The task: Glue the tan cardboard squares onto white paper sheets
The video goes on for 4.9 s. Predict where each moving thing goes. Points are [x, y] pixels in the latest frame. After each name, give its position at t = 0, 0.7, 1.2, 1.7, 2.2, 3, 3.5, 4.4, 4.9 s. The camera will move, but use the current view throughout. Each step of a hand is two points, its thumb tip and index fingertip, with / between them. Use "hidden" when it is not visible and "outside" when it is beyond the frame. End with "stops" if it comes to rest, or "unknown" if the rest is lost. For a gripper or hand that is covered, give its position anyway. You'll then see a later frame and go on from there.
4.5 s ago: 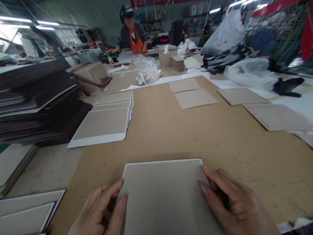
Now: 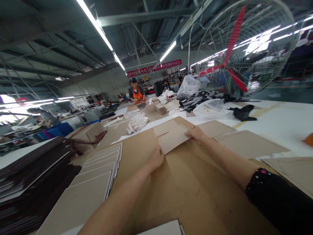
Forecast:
tan cardboard square: [175, 138] [151, 160] [174, 220] hidden hidden outside outside outside outside
left hand: [168, 151]/[166, 147] [138, 166]/[138, 185] [124, 221]/[127, 223] outside outside outside outside outside outside
right hand: [185, 127]/[187, 126] [169, 159]/[163, 153] outside outside/[212, 201] outside/[210, 233] outside outside outside outside

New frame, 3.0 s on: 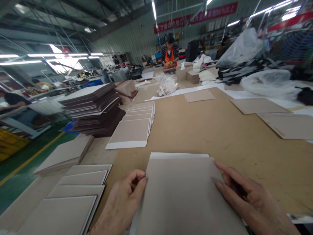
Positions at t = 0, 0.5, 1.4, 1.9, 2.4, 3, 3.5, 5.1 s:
tan cardboard square: [183, 195] [180, 184] [179, 179] [179, 181] [179, 182] [181, 185] [185, 185] [127, 134]
white paper sheet: [182, 198] [182, 198] [182, 198] [182, 198] [182, 198] [182, 198] [184, 188] [125, 139]
left hand: [147, 178]/[145, 186] [149, 168]/[148, 174] [150, 169]/[148, 174] [149, 170]/[146, 175] [148, 172]/[148, 176] [154, 186]/[171, 173] [163, 197]/[171, 181] [132, 144]/[139, 140]
right hand: [218, 182]/[212, 170] [211, 174]/[206, 164] [210, 174]/[206, 163] [210, 178]/[208, 166] [211, 177]/[207, 165] [214, 184]/[190, 170] [211, 158]/[205, 155] [174, 112]/[176, 109]

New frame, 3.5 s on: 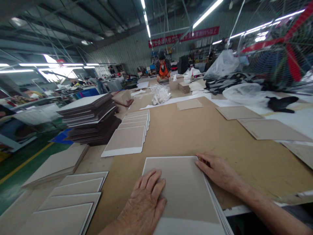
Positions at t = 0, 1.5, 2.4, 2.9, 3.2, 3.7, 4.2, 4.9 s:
tan cardboard square: [179, 185] [125, 142] stops
white paper sheet: [179, 193] [123, 146] stops
tan cardboard square: [189, 104] [189, 104] [190, 113] [196, 118] [192, 117] [198, 120] [205, 127] [203, 132]
left hand: [159, 199]/[166, 183] [130, 151]/[136, 147] [150, 152]/[154, 147] [154, 141]/[154, 138] [173, 134]/[173, 134] [200, 132]/[199, 128] [206, 136]/[204, 130] [210, 144]/[204, 132]
right hand: [200, 160]/[196, 158] [169, 120]/[171, 118] [187, 119]/[189, 113] [204, 136]/[205, 129] [195, 122]/[195, 117] [198, 126]/[197, 120] [222, 126]/[224, 122] [205, 122]/[205, 119]

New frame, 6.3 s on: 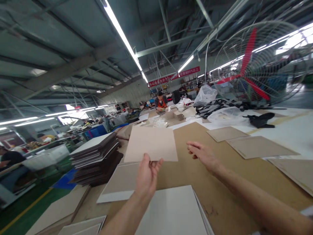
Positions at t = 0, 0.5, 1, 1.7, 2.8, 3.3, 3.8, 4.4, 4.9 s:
tan cardboard square: [152, 144] [153, 171] [169, 230] [168, 229] [169, 212] [170, 214] [169, 214] [170, 221] [173, 223]
left hand: [148, 154]/[153, 152] [146, 190]/[152, 186] [127, 227]/[129, 210] [139, 225]/[141, 214] [143, 213]/[145, 207] [143, 214]/[146, 209] [143, 214]/[145, 208] [143, 215]/[142, 202] [158, 234]/[159, 216]
right hand: [188, 145]/[187, 145] [178, 154]/[181, 150] [196, 193]/[197, 181] [195, 209]/[197, 203] [197, 207]/[194, 198] unknown

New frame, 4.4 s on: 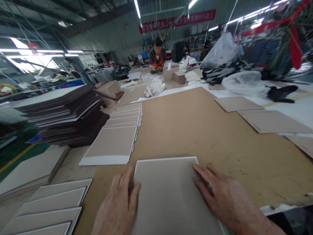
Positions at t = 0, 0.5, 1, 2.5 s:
tan cardboard square: [171, 196] [175, 195] [171, 195] [106, 151]
white paper sheet: [171, 202] [171, 202] [174, 189] [114, 154]
left hand: [135, 184]/[134, 170] [154, 204]/[156, 185] [156, 208]/[155, 187] [86, 147]/[86, 149]
right hand: [200, 179]/[191, 169] [206, 172]/[197, 170] [195, 160]/[192, 157] [121, 131]/[125, 130]

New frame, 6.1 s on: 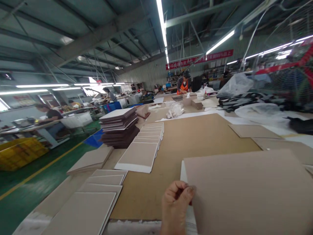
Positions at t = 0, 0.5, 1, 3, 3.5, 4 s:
tan cardboard square: [247, 195] [227, 209] [225, 215] [212, 190] [208, 184] [209, 184]
left hand: [190, 188]/[186, 191] [182, 192]/[178, 196] [183, 198]/[178, 189] unknown

